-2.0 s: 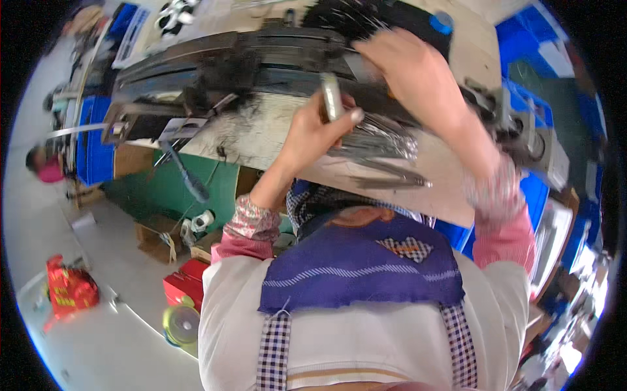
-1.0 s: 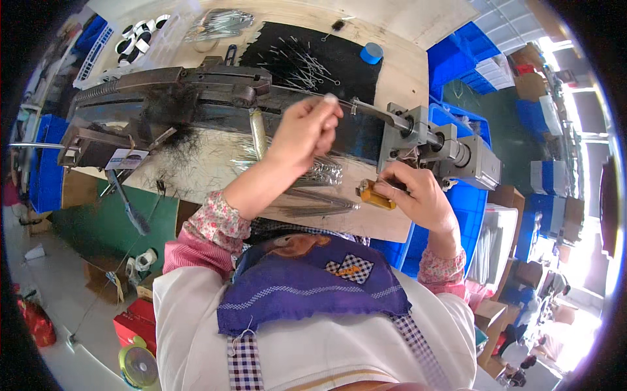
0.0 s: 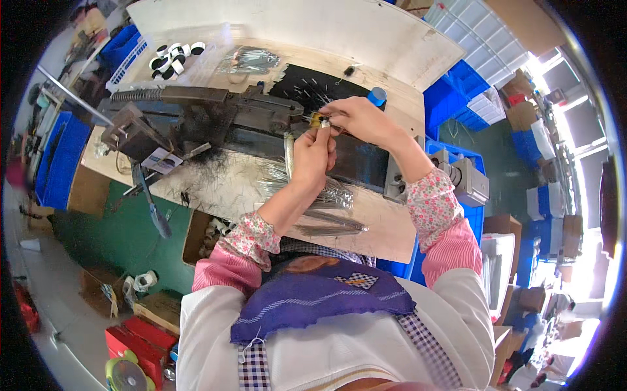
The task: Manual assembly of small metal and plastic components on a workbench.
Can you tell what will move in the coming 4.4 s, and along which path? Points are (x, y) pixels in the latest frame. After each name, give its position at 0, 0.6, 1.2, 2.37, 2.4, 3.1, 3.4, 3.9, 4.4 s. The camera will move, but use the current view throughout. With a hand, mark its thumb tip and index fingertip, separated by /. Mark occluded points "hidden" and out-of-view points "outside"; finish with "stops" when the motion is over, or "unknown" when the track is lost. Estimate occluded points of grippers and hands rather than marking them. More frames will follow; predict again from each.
yellow grooved bristle holder: (317, 120) (318, 120) (318, 125) (318, 123) (318, 123) (328, 131) (332, 135) (338, 161) (338, 161)
small flat metal plate: (380, 105) (359, 93) (320, 115) (320, 116) (320, 116) (346, 180) (356, 205) (375, 226) (424, 221)
blue-handled lever: (160, 221) (160, 221) (160, 221) (160, 221) (160, 221) (160, 221) (160, 221) (160, 221) (124, 224)
looped metal brush wire: (338, 128) (352, 127) stops
looped metal brush wire: hidden hidden hidden hidden hidden hidden hidden (338, 223) (390, 219)
left hand: (326, 124)/(333, 135) (285, 105)/(332, 115) (287, 117)/(326, 120) (282, 111)/(321, 114) (282, 111)/(321, 114) (286, 108)/(316, 111) (321, 133)/(332, 133) (157, 202)/(139, 185) (127, 224)/(103, 220)
right hand: (332, 120)/(325, 113) (358, 104)/(358, 89) (336, 118)/(333, 114) (336, 120)/(334, 115) (336, 120)/(334, 115) (325, 131)/(332, 124) (361, 213)/(364, 203) (364, 227)/(367, 225) (412, 215)/(411, 212)

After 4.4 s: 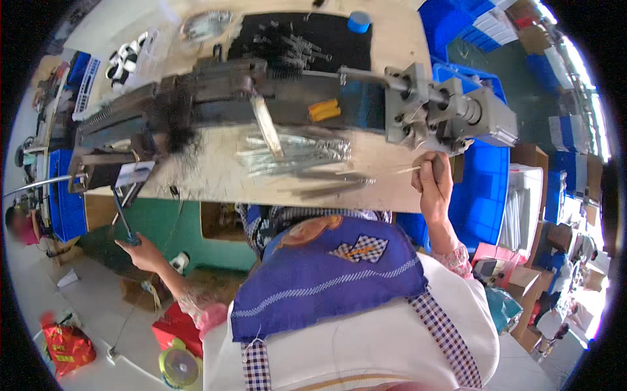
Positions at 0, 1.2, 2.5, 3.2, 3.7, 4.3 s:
yellow grooved bristle holder: (324, 110) (324, 110) (324, 110) (324, 110) (334, 126) (386, 148)
small flat metal plate: (438, 168) hidden (264, 66) (271, 88) (329, 103) (400, 130)
white-wrapped clamp lever: (266, 125) (213, 106) (185, 128) (255, 126) (249, 118) (249, 118)
blue-handled lever: (132, 239) hidden (158, 226) stops
looped metal brush wire: (394, 173) hidden (258, 70) (287, 71) (304, 73) (293, 74)
left hand: (137, 235)/(115, 242) (180, 108)/(184, 117) (234, 129)/(262, 132) (261, 129)/(264, 134) (164, 156)/(175, 156) (314, 74)/(322, 89)
right hand: (423, 162)/(422, 158) (291, 82)/(292, 78) (256, 76)/(258, 62) (285, 84)/(279, 78) (336, 120)/(344, 114) (382, 138)/(389, 131)

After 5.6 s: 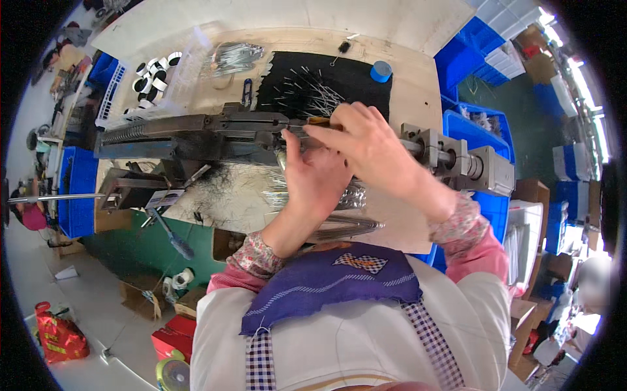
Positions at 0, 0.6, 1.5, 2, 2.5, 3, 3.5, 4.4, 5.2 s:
yellow grooved bristle holder: (319, 121) (311, 124) (316, 124) (307, 117) (323, 132) (343, 154) stops
small flat metal plate: hidden (313, 120) (314, 116) (337, 160) (357, 201) (394, 218) (444, 210) hidden (354, 92)
white-wrapped clamp lever: (281, 159) (281, 159) (281, 159) (281, 159) (281, 159) (281, 159) (281, 159) (309, 160) (232, 165)
blue-handled lever: (181, 246) (181, 246) (181, 246) (181, 246) (181, 246) (161, 251) (146, 255) (182, 246) (182, 246)
looped metal brush wire: hidden hidden hidden hidden hidden (353, 222) (397, 215) hidden (350, 140)
left hand: (282, 129)/(345, 122) (269, 125)/(323, 118) (269, 128)/(316, 121) (265, 125)/(297, 141) (303, 136)/(320, 135) (215, 214)/(185, 203) (151, 251)/(130, 254) (325, 185)/(333, 195) (355, 151)/(354, 150)
right hand: (335, 147)/(315, 127) (339, 121)/(333, 114) (334, 117)/(328, 108) (332, 135)/(327, 123) (370, 207)/(369, 192) (382, 222)/(388, 217) (429, 202)/(427, 200) (366, 136)/(359, 127) (349, 108)/(348, 96)

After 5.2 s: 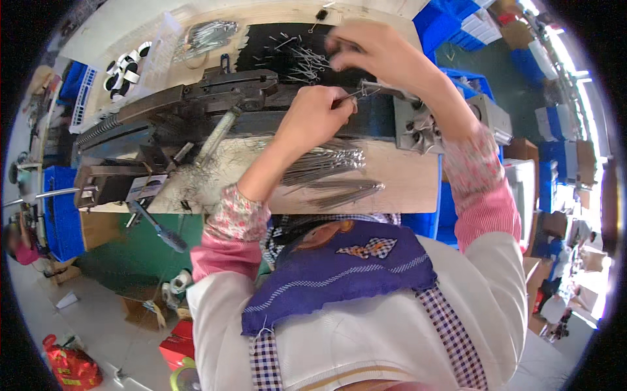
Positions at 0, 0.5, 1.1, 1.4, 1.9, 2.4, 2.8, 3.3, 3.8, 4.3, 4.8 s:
yellow grooved bristle holder: (336, 115) (336, 115) (336, 115) (337, 110) (388, 149) (324, 65) (318, 81) (311, 81) (303, 81) (302, 82) (301, 89)
small flat metal plate: (345, 46) (316, 68) (354, 96) (373, 111) (400, 136) (359, 85) (325, 51) (316, 62) (307, 74) (314, 65) (357, 125)
white-wrapped clamp lever: (218, 136) (242, 134) (278, 132) (286, 133) stops
looped metal brush wire: (345, 96) (290, 70) (309, 79) (319, 83) (319, 83) (318, 82) (327, 81) stops
left hand: (351, 107)/(349, 107) (262, 96)/(264, 89) (300, 138)/(288, 134) (178, 158)/(195, 160) (332, 106)/(338, 122) (310, 84)/(322, 94) (303, 82)/(332, 84) (262, 85)/(314, 73) (259, 84)/(309, 75) (255, 86)/(300, 94) (287, 81)/(311, 79)
right hand: (342, 63)/(339, 51) (301, 80)/(301, 69) (296, 89)/(296, 81) (343, 109)/(340, 102) (387, 143)/(393, 135) (339, 65)/(328, 57) (321, 70)/(313, 69) (321, 82)/(312, 72) (325, 75)/(318, 71) (332, 77)/(333, 64) (330, 108)/(329, 95)

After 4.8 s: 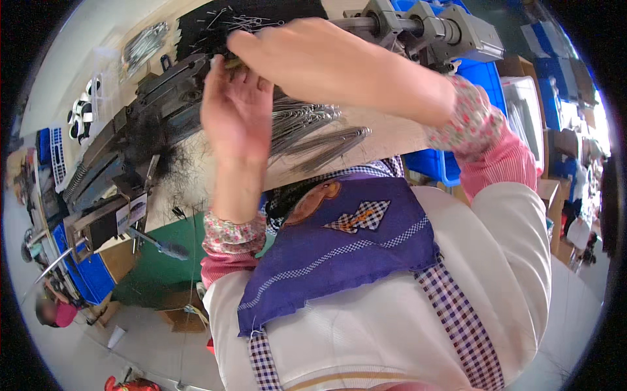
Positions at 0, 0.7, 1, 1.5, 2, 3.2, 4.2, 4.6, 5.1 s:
yellow grooved bristle holder: (233, 63) (292, 67) (292, 67) (292, 67) (292, 67) (292, 67) (292, 58) (352, 85) (279, 3)
small flat metal plate: (311, 76) (373, 123) (360, 111) (329, 87) (286, 58) (229, 51) (292, 48) (379, 70) outside
white-wrapped clamp lever: (225, 118) (225, 118) (225, 118) (225, 118) (161, 129) (160, 133) (227, 121) stops
blue-handled lever: (173, 251) (158, 271) (163, 255) (172, 254) stops
looped metal brush wire: (264, 42) (264, 42) (264, 42) (278, 39) hidden hidden hidden hidden hidden
looped metal brush wire: hidden (332, 147) (380, 105) hidden hidden (220, 58) (254, 49) (254, 49) (248, 49)
left hand: (213, 61)/(239, 49) (161, 261)/(140, 273) (170, 239)/(145, 260) (245, 158)/(254, 151) (132, 164)/(141, 172) (137, 115)/(166, 101) (146, 177)/(168, 167) (201, 123)/(221, 121) (278, 34)/(291, 48)
right hand: (271, 70)/(264, 56) (360, 127)/(364, 119) (408, 90)/(407, 85) (327, 30)/(307, 20) (307, 51)/(289, 44) (224, 60)/(224, 53) (304, 48)/(299, 41) (354, 77)/(364, 69) outside

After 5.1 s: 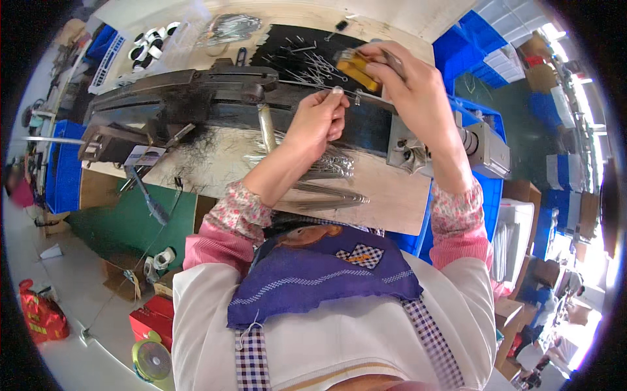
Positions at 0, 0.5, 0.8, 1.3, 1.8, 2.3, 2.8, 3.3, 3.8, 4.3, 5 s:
yellow grooved bristle holder: (359, 69) (317, 85) (315, 82) (305, 87) (305, 85) (304, 84) (318, 100) (330, 114) (328, 121) stops
small flat metal plate: (394, 65) (349, 59) (327, 58) (313, 72) (313, 78) (309, 72) (341, 142) (359, 190) (373, 187) (342, 159) (332, 101)
white-wrapped clamp lever: (266, 128) (266, 128) (266, 128) (266, 128) (266, 128) (266, 128) (266, 128) (266, 128) (266, 128) (258, 120) (243, 106)
blue-handled lever: (158, 211) (158, 211) (158, 211) (158, 211) (158, 211) (158, 211) (158, 211) (158, 211) (118, 227) (159, 212) (159, 212)
looped metal brush wire: (315, 88) (295, 83) (336, 93) (336, 93) (336, 93) (336, 93) (336, 93) (336, 93) (336, 93) (336, 93) (315, 87)
left hand: (342, 89)/(346, 105) (309, 88)/(319, 101) (297, 77)/(337, 83) (257, 83)/(316, 79) (259, 80)/(313, 80) (253, 82)/(305, 79) (251, 77)/(303, 78) (319, 111)/(326, 112) (126, 221)/(99, 225) (254, 187)/(246, 143) (207, 101)/(224, 109)
right hand: (376, 64)/(368, 52) (322, 83)/(318, 81) (314, 75)/(308, 77) (326, 75)/(319, 68) (327, 81)/(320, 77) (323, 72)/(319, 63) (309, 96)/(314, 89) (365, 201)/(372, 195) (363, 189)/(369, 182) (342, 173)/(348, 147) (350, 102)/(340, 95)

